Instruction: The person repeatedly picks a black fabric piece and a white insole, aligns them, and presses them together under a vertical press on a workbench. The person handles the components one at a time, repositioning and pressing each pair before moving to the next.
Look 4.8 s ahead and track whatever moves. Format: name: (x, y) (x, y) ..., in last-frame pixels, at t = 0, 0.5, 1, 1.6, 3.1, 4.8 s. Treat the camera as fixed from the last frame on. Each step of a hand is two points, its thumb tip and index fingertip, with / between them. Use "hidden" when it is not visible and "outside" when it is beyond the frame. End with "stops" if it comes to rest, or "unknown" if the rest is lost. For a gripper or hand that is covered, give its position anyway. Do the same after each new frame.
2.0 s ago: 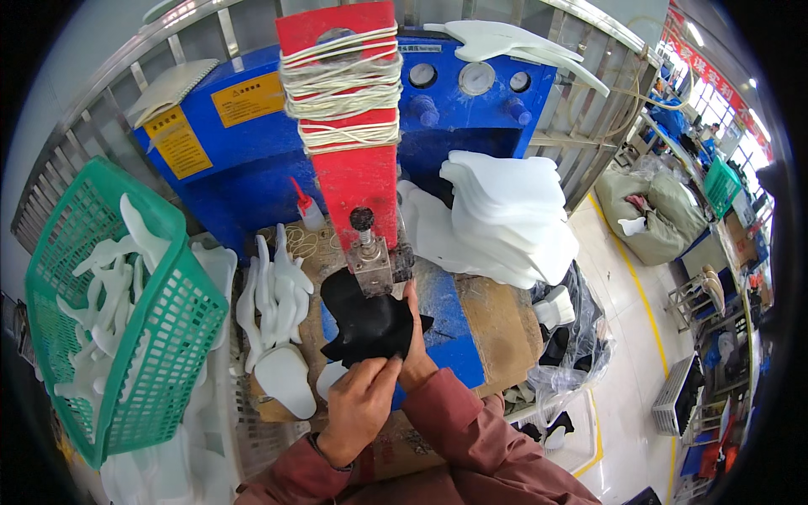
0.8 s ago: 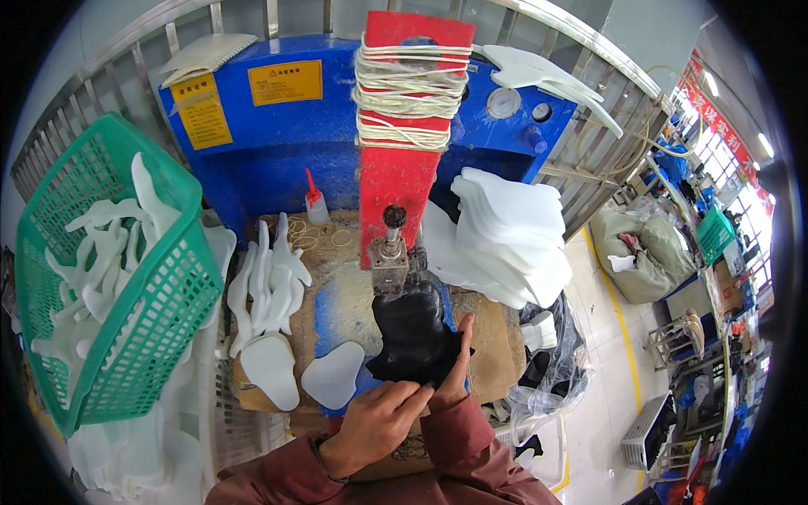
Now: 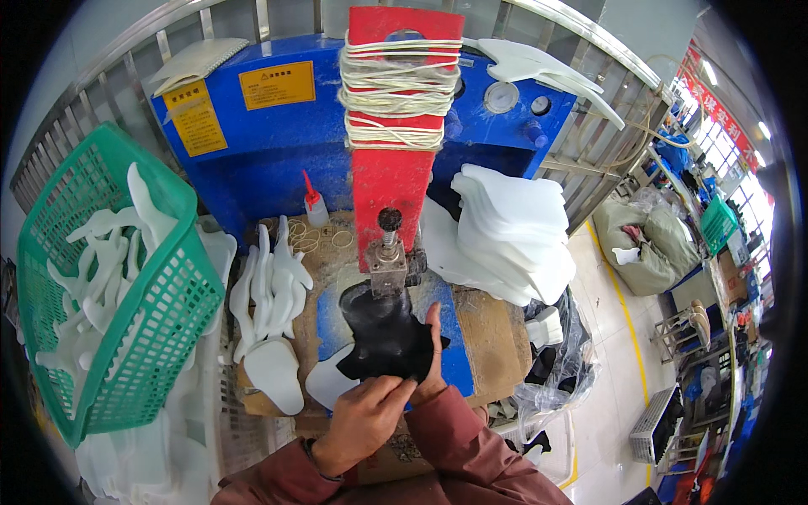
black fabric piece: (386, 336) (379, 341) (406, 318) (419, 343) (457, 386) (442, 398)
white foam insole: (328, 380) (328, 380) (328, 380) (331, 376) (347, 379) hidden
left hand: (403, 399)/(414, 379) (393, 404)/(405, 385) (409, 373)/(419, 350) (353, 398)/(351, 379) (333, 371)/(332, 353) outside
right hand: (438, 304)/(375, 300) (420, 308)/(364, 310) (457, 277)/(402, 272) (467, 305)/(408, 297) (500, 350)/(444, 344) (481, 369)/(435, 373)

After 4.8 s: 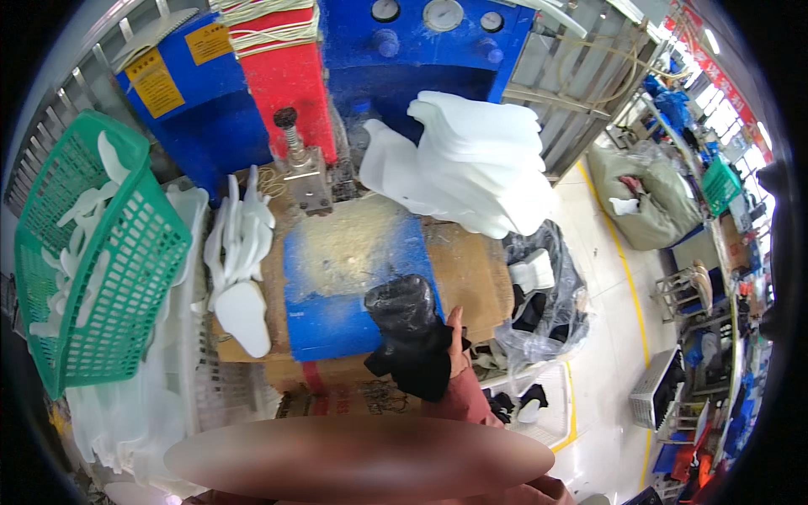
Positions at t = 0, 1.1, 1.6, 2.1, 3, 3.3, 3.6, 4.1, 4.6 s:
black fabric piece: (412, 338) (403, 325) (403, 343) (397, 347) (408, 335) (401, 340) (396, 346) (416, 349) (437, 347)
white foam insole: hidden (382, 347) (375, 340) (367, 342) (371, 310) (375, 322) (368, 322) (388, 315) (395, 324)
left hand: (347, 479)/(370, 458) (353, 320)/(351, 307) (355, 310)/(353, 298) (354, 308)/(350, 295) (400, 383)/(422, 371) (365, 342)/(375, 309) (369, 335)/(379, 306) (371, 331)/(379, 303) (358, 328)/(357, 331)
right hand: (453, 308)/(404, 311) (416, 318)/(373, 317) (410, 320)/(373, 314) (405, 327)/(372, 325) (424, 307)/(377, 308) (415, 310)/(368, 310) (402, 316)/(367, 310) (428, 310)/(389, 300) (456, 309)/(396, 302)

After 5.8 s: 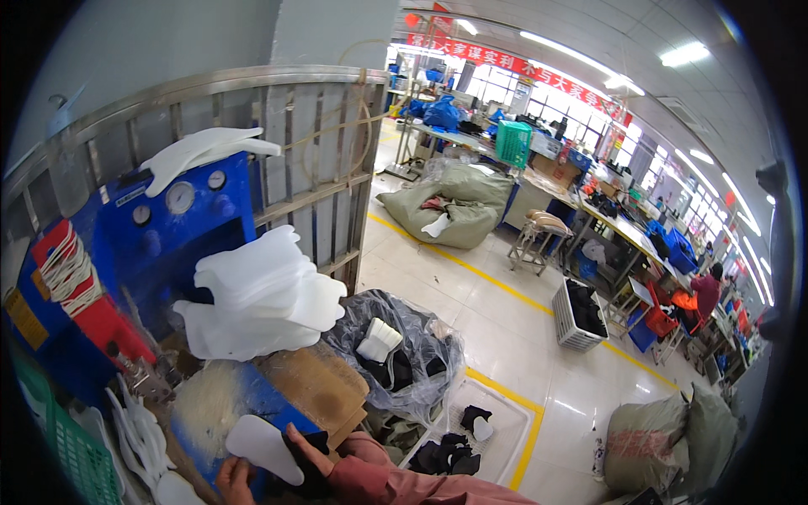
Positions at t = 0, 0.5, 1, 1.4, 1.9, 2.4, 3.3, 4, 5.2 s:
black fabric piece: (307, 465) (300, 449) (328, 435) (343, 443) (408, 458) (473, 432) (474, 413) (474, 413) hidden
white foam insole: (265, 447) (241, 423) (294, 406) (319, 408) (385, 424) (480, 430) (482, 425) (482, 425) hidden
stack of black fabric pieces: hidden hidden hidden hidden hidden hidden (401, 368) (407, 375) (428, 379)
left hand: (237, 462)/(232, 457) (269, 449)/(237, 407) (344, 474)/(309, 434) (337, 469)/(318, 436) (318, 433)/(329, 408) (187, 497)/(172, 484) (157, 499)/(149, 493) outside/(144, 489) (165, 445)/(151, 434)
right hand: (286, 424)/(260, 444) (264, 440)/(242, 451) (321, 420)/(307, 405) (356, 407)/(318, 423) (394, 426)/(370, 422) (490, 419)/(484, 427) (406, 396)/(404, 392) (420, 368)/(429, 362) (449, 365)/(460, 373)

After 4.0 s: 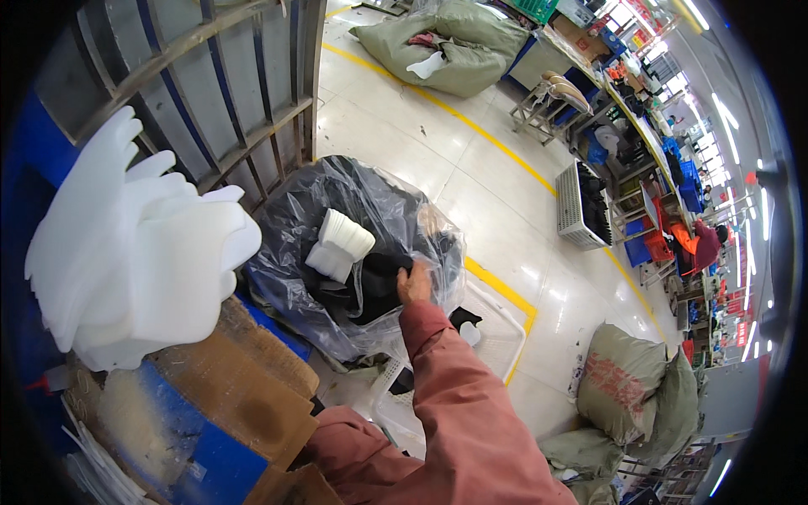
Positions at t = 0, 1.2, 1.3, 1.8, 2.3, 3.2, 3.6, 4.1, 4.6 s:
stack of black fabric pieces: (383, 280) (410, 281) (408, 281) (408, 281) (405, 282) (409, 272) (412, 272) (421, 301) (292, 341)
left hand: outside (129, 453)/(115, 442) (127, 448)/(114, 437) (132, 451)/(119, 442) (136, 462)/(125, 454) (145, 494)/(134, 485) outside/(146, 502) outside outside
right hand: (399, 271)/(412, 261) (438, 264)/(451, 271) (438, 267)/(451, 275) (428, 267)/(440, 271) (422, 250)/(434, 252) (441, 272)/(455, 263) (448, 264)/(463, 255) (446, 324)/(446, 307) (328, 373)/(318, 354)

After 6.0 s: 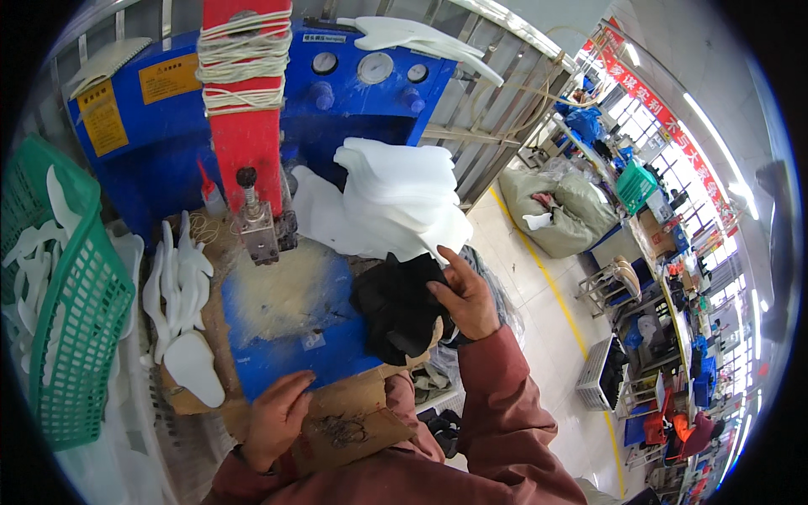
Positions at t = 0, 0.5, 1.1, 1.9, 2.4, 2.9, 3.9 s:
black fabric piece: hidden (330, 357) (313, 346) (285, 377) (303, 360) (294, 341) (281, 306)
left hand: (309, 395)/(311, 378) (303, 403)/(283, 367) (318, 412)/(299, 372) (284, 397)/(278, 400) (325, 416)/(326, 395) (331, 398)/(336, 384) (300, 371)/(310, 354)
right hand: (429, 292)/(434, 262) (362, 386)/(347, 374) (338, 358)/(331, 348) (307, 396)/(285, 384) (316, 356)/(281, 344) (309, 318)/(269, 312) (311, 282)/(264, 272)

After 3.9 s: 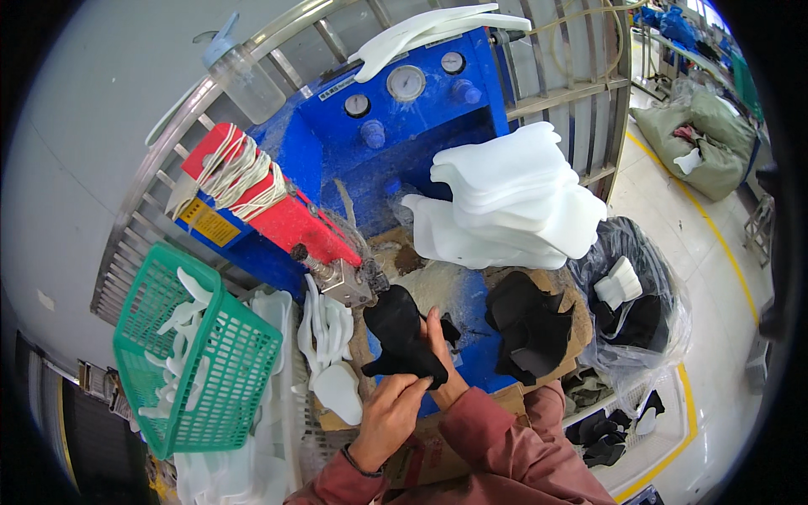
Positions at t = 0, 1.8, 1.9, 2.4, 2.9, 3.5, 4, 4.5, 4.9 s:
black fabric piece: (403, 336) (432, 310) (432, 310) (396, 324) (403, 349) (423, 345) (441, 338) (434, 324) (401, 327)
left hand: (420, 394)/(428, 379) (436, 359)/(442, 340) (435, 358)/(441, 340) (410, 377)/(417, 356) (416, 412)/(426, 393) (430, 414)/(440, 394) (441, 404)/(449, 384) (435, 385)/(444, 367) (413, 380)/(421, 359)
right hand: (434, 308)/(390, 306) (465, 262)/(410, 262) (464, 262)/(411, 262) (437, 277)/(387, 285) (440, 309)/(390, 324) (467, 305)/(408, 317) (482, 296)/(424, 305) (475, 281)/(419, 291) (444, 276)/(393, 287)

